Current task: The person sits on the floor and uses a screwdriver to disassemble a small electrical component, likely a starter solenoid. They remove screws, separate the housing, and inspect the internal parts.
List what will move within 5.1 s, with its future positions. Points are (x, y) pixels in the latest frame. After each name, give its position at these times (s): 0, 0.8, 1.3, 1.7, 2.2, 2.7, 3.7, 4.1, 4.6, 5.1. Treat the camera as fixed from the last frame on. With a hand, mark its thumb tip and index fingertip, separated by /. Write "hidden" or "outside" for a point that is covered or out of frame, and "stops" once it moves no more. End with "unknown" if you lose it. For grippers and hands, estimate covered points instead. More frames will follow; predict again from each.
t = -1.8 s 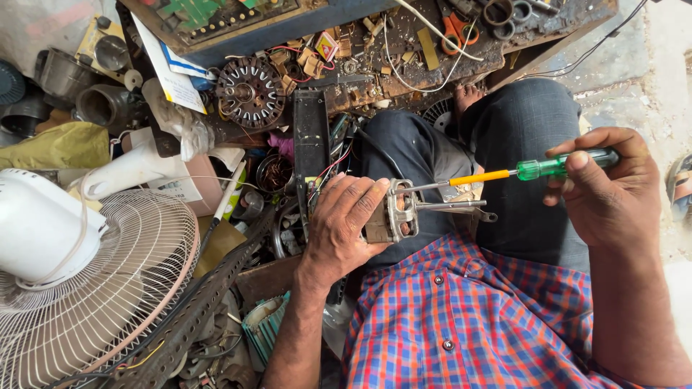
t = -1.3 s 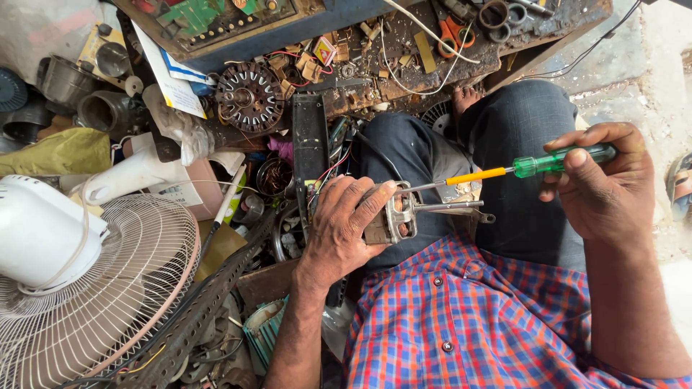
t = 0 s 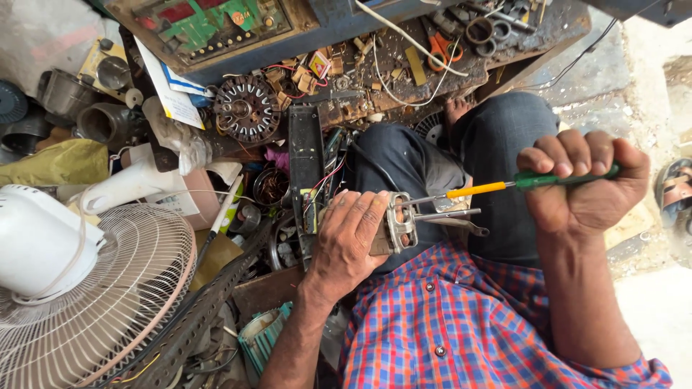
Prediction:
green-handled screwdriver with yellow sleeve: (507, 185) (508, 175) (509, 176) (503, 173) (496, 166) (489, 179) (521, 175) (512, 180) (511, 164) (518, 165)
small metal electric motor with shaft: (389, 224) (396, 220) (395, 222) (392, 218) (389, 219) (385, 227) (397, 217) (405, 222) (393, 217) (395, 213)
left hand: (396, 246)/(386, 192) (402, 242)/(389, 190) (401, 241)/(389, 192) (400, 239)/(385, 190) (397, 241)/(381, 189) (391, 245)/(380, 192) (385, 207)/(385, 184) (406, 212)/(394, 184) (402, 244)/(390, 180) (400, 244)/(391, 178)
right hand: (627, 143)/(601, 179) (654, 141)/(595, 167) (656, 141)/(595, 167) (646, 125)/(593, 164) (604, 109)/(587, 148) (580, 136)/(542, 157) (586, 158)/(574, 157) (578, 160)/(569, 166) (576, 151)/(561, 145) (582, 149)/(571, 143)

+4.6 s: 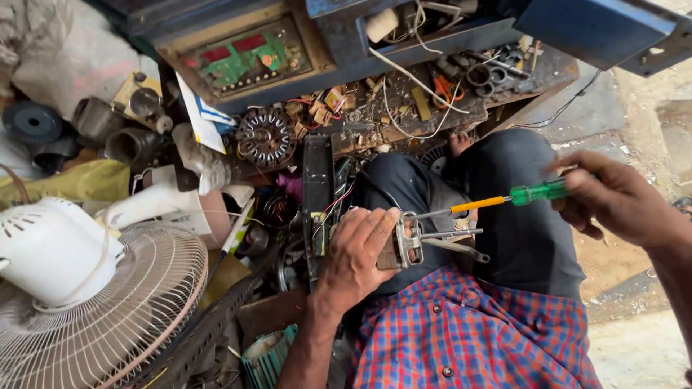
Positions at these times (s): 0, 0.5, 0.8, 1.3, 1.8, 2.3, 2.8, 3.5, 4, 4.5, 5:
green-handled screwdriver with yellow sleeve: (506, 199) (513, 200) (511, 199) (516, 190) (506, 190) (509, 191) (509, 196) (510, 199) (527, 198) (520, 193) (507, 183)
small metal electric motor with shaft: (397, 242) (398, 239) (397, 237) (398, 240) (392, 233) (397, 234) (398, 232) (400, 232) (406, 230) (407, 231) (396, 223)
left hand: (404, 269)/(395, 208) (402, 269)/(396, 206) (402, 271)/(394, 206) (405, 274)/(398, 210) (400, 268)/(391, 201) (402, 268)/(396, 201) (400, 266)/(399, 196) (401, 265)/(402, 193) (400, 260)/(408, 192) (402, 261)/(405, 202) (401, 255)/(394, 189)
right hand: (565, 190)/(552, 183) (571, 188)/(561, 182) (565, 190)/(557, 184) (590, 175)/(571, 166) (570, 192)/(561, 177) (568, 185)/(556, 173) (568, 185)/(559, 179) (569, 186)/(560, 190) (595, 187)/(579, 186) (576, 192)/(571, 174) (559, 180)/(554, 168)

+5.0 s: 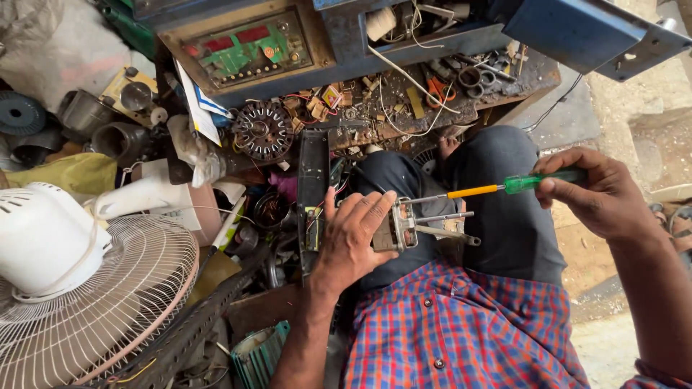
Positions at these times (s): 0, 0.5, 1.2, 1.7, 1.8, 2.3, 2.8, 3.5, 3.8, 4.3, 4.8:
green-handled screwdriver with yellow sleeve: (498, 188) (471, 192) (546, 216) (523, 175) (532, 172) (513, 172) (491, 172) stops
small metal electric motor with shaft: (393, 226) (400, 231) (396, 223) (397, 222) (397, 222) (394, 214) stops
left hand: (397, 259)/(391, 192) (406, 263)/(402, 198) (400, 257)/(395, 190) (401, 255)/(396, 188) (401, 254)/(395, 188) (399, 246)/(389, 179) (394, 246)/(385, 177) (398, 246)/(393, 175) stops
right hand: (548, 185)/(543, 175) (528, 180)/(516, 173) (591, 150)/(571, 151) (587, 138)/(580, 127) (599, 136)/(592, 126) (575, 151)/(573, 142) (546, 143)/(548, 135) (549, 144)/(549, 138) (552, 144)/(553, 136) (556, 145)/(559, 132) (555, 155)/(542, 160)

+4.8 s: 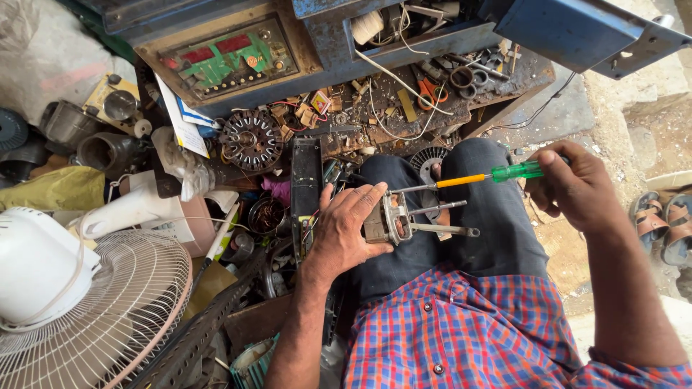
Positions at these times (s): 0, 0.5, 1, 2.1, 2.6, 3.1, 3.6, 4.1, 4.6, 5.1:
green-handled screwdriver with yellow sleeve: (486, 177) (487, 162) (510, 179) (500, 182) (494, 182) (497, 183) (502, 190) stops
small metal electric motor with shaft: (385, 218) (387, 220) (388, 222) (395, 222) stops
left hand: (391, 256)/(384, 185) (393, 253)/(384, 184) (397, 253)/(383, 187) (397, 256)/(396, 188) (398, 255)/(397, 187) (397, 255)/(397, 187) (400, 257)/(398, 189) stops
right hand: (547, 156)/(534, 162) (549, 150)/(540, 153) (590, 164)/(573, 172) (553, 165)/(566, 151) (543, 163)/(554, 149) (549, 165)/(559, 152) (553, 166)/(559, 166) stops

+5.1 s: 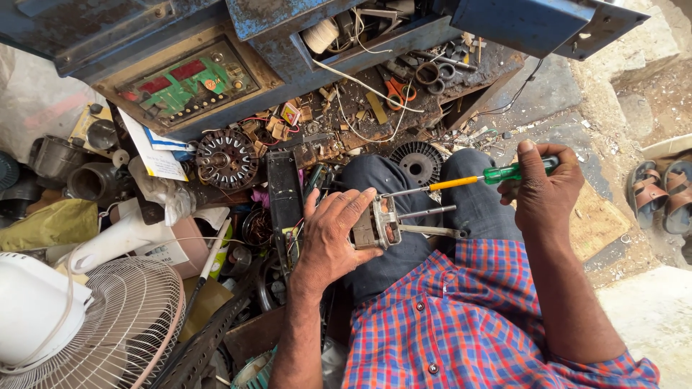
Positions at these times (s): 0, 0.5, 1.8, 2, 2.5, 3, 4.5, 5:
left hand: (382, 257)/(372, 190) (378, 254)/(367, 189) (377, 252)/(369, 186) (377, 252)/(370, 186) (378, 254)/(372, 188) (378, 253)/(356, 182) (380, 255)/(365, 187) (380, 256)/(368, 187)
right hand: (525, 143)/(531, 151) (527, 149)/(521, 152) (532, 167)/(524, 157) (525, 154)/(516, 157) (534, 155)/(516, 158) (532, 164)/(514, 152) (543, 160)/(527, 148) (537, 161)/(523, 158)

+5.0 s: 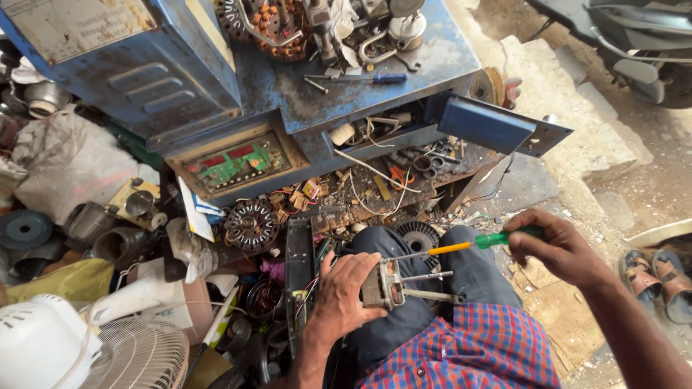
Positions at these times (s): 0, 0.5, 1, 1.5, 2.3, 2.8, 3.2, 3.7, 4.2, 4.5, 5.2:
right hand: (515, 236)/(504, 235) (518, 231)/(508, 233) (516, 236)/(511, 220) (517, 233)/(508, 223) (518, 239)/(509, 226) (519, 239)/(510, 225) (514, 229)/(502, 218) (520, 240)/(511, 224) (511, 221)/(510, 214) (514, 220)/(506, 216) (513, 224)/(510, 230)

